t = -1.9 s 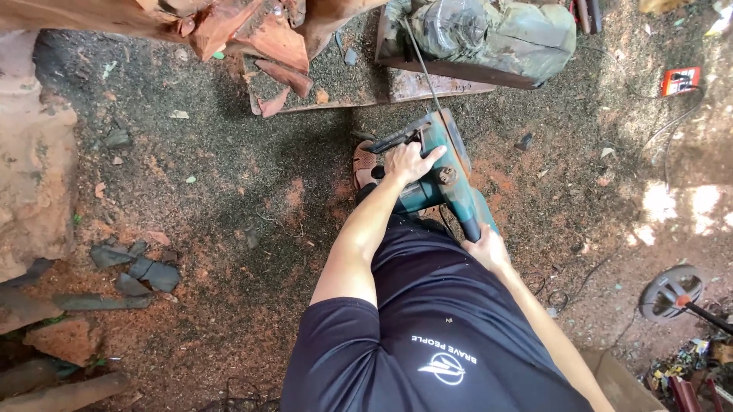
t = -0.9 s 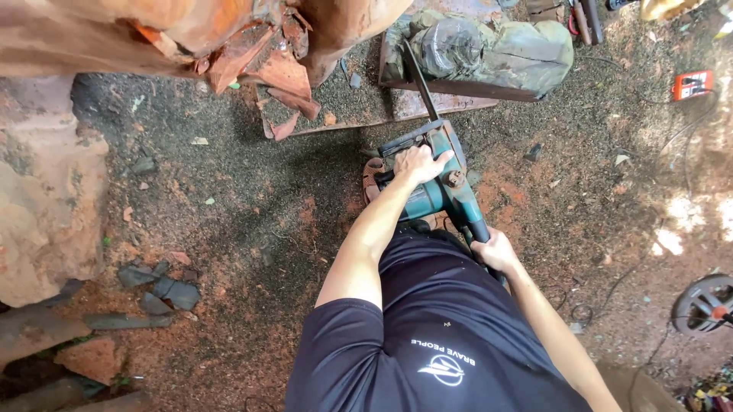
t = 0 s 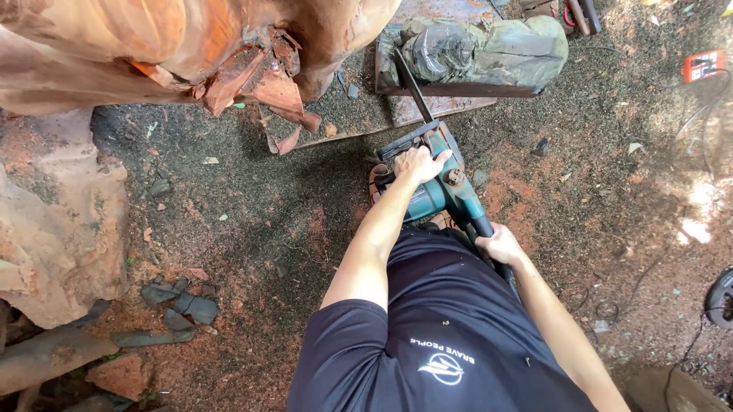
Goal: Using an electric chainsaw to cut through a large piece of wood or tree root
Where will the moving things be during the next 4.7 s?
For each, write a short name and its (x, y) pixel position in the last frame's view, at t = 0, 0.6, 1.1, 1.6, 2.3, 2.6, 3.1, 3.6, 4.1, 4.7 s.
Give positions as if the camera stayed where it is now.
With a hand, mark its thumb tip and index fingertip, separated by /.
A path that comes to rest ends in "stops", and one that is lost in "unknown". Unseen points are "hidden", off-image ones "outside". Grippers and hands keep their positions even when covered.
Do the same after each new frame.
teal electric chainsaw: (450, 177) (448, 176) (432, 180) (436, 175) (443, 171) (446, 178) (445, 187) (438, 186) (441, 183) (473, 180)
left hand: (452, 154)/(430, 161) (448, 152)/(427, 160) (431, 154)/(410, 162) (438, 148)/(414, 160) (447, 147)/(422, 155) (449, 152)/(424, 160) (449, 162)/(424, 170) (438, 163)/(415, 171) (443, 158)/(420, 169) (472, 158)/(450, 169)
right hand: (477, 242)/(480, 243) (469, 242)/(474, 237) (448, 245)/(458, 237) (453, 242)/(461, 233) (464, 239)/(467, 238) (465, 243)/(469, 242) (462, 251)/(466, 245) (458, 251)/(465, 242) (461, 248)/(468, 239) (510, 239)/(515, 239)

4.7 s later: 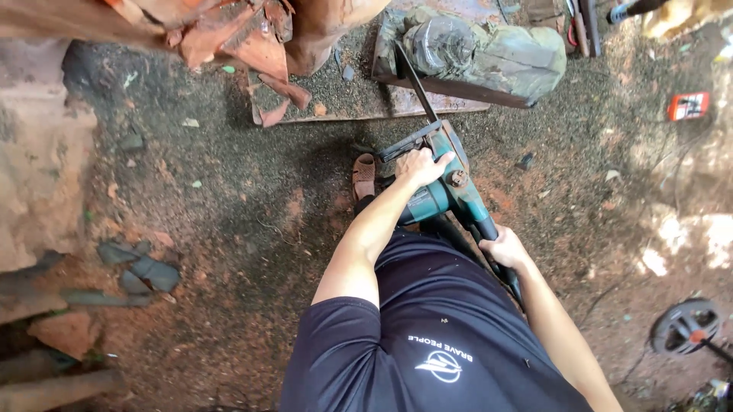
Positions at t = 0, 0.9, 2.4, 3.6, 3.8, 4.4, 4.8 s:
teal electric chainsaw: (454, 179) (469, 178) (476, 191) (474, 189) (474, 188) (485, 191) (479, 196)
left hand: (454, 155)/(432, 164) (473, 158)/(447, 166) (477, 169)/(451, 182) (465, 165)/(449, 182) (464, 162)/(450, 179) (472, 164)/(458, 183) (463, 172)/(449, 188)
right hand: (480, 243)/(485, 244) (498, 242)/(502, 240) (510, 248)/(514, 247) (513, 237)/(519, 258) (511, 235)/(515, 255) (526, 237)/(530, 255) (527, 246)/(534, 254)

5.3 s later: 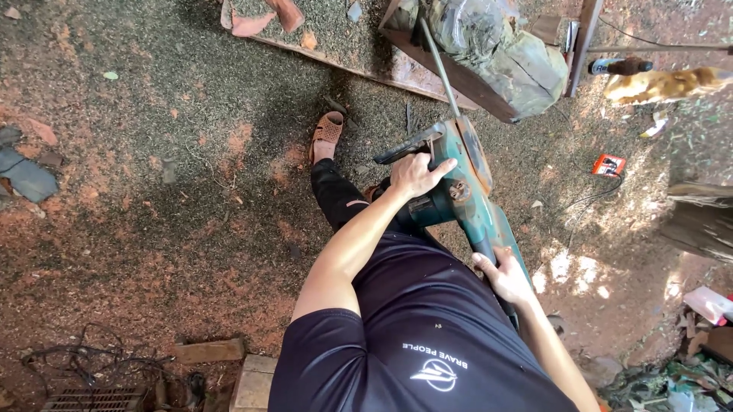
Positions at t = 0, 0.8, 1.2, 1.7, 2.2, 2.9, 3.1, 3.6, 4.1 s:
teal electric chainsaw: (456, 191) (461, 184) (448, 183) (422, 175) (416, 160) (478, 221) (482, 223) (498, 232) (502, 235)
left hand: (454, 163)/(428, 176) (464, 154)/(435, 166) (461, 155)/(423, 167) (443, 146)/(402, 147) (440, 135)/(399, 130) (510, 207)/(473, 204) (514, 210)/(477, 210) (525, 221)/(489, 218) (525, 224)/(489, 226)
right hand: (473, 256)/(481, 267) (482, 244)/(482, 262) (461, 249)/(469, 266) (419, 240)/(410, 257) (411, 224)/(402, 237) (475, 262)/(459, 273) (481, 260)/(464, 270) (496, 267)/(482, 283) (507, 269)/(494, 282)

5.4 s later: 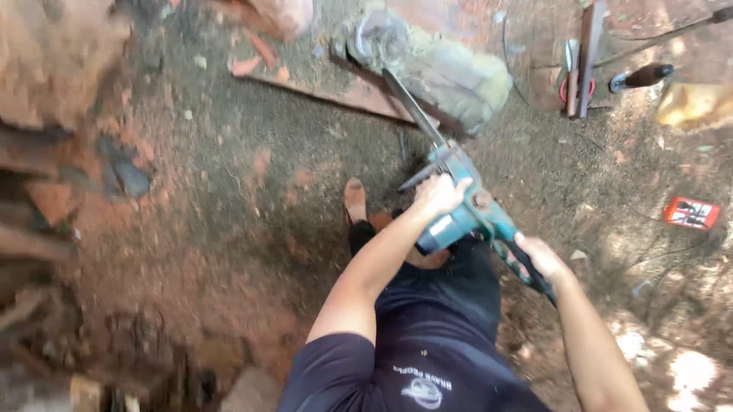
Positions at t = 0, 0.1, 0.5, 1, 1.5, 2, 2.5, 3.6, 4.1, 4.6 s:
teal electric chainsaw: (475, 201) (484, 198) (495, 191) (490, 184) (488, 180) (491, 175) (491, 172) (442, 165) (419, 163) (415, 164)
left hand: (471, 177)/(448, 191) (484, 177)/(459, 193) (487, 167)/(468, 189) (483, 160)/(465, 183) (480, 156)/(464, 177) (483, 152)/(466, 173) (480, 149)/(465, 168) (414, 148)/(412, 170) (391, 139)/(397, 160) (391, 137)/(394, 158)
right hand: (513, 235)/(510, 259) (522, 229)/(520, 253) (538, 219)/(536, 242) (533, 212)/(528, 235) (532, 205)/(528, 230) (536, 198)/(534, 225) (538, 193)/(539, 219) (498, 200)/(517, 215) (477, 197)/(490, 215) (466, 202)/(479, 224)

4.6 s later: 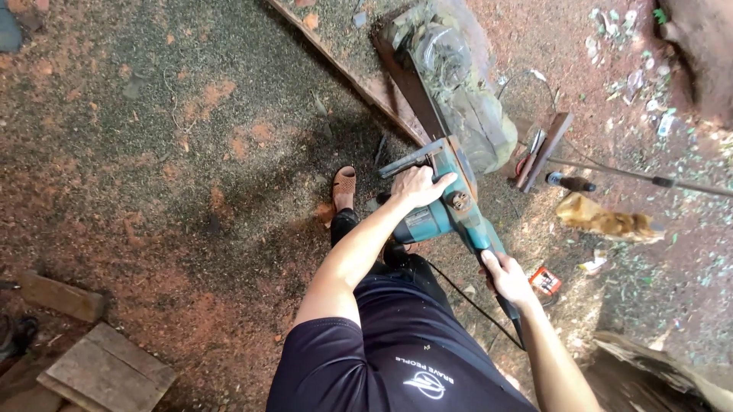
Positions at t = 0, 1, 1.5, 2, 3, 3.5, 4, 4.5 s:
teal electric chainsaw: (452, 201) (443, 190) (431, 194) (435, 195) (431, 183) (436, 194) (439, 181) (440, 180)
left hand: (455, 174)/(431, 186) (447, 161)/(421, 171) (427, 166)/(405, 182) (431, 165)/(409, 181) (434, 154)/(410, 166) (438, 160)/(416, 176) (443, 149)/(417, 156) (445, 150)/(420, 156)
right hand: (481, 252)/(481, 272) (470, 240)/(461, 260) (445, 249)/(454, 272) (453, 251)/(459, 272) (459, 240)/(452, 260) (467, 247)/(461, 270) (463, 235)/(453, 255) (463, 230)/(452, 251)

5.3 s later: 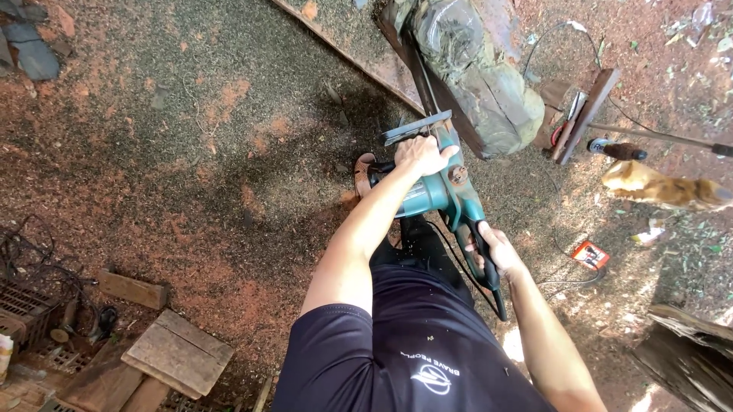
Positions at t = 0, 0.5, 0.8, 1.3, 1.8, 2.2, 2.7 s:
teal electric chainsaw: (452, 176) (458, 174) (459, 175) (464, 193) (468, 190) (476, 186) (491, 179)
left hand: (453, 146)/(432, 153) (457, 148)/(434, 159) (456, 149)/(435, 161) (454, 167)/(434, 180) (463, 164)/(442, 176) (473, 159)/(450, 171) (485, 154)/(463, 168)
right hand: (481, 225)/(469, 244) (490, 220)/(485, 238) (494, 219)/(493, 241) (497, 250)/(508, 263) (500, 243)/(499, 262) (518, 236)/(514, 255) (536, 225)/(532, 242)

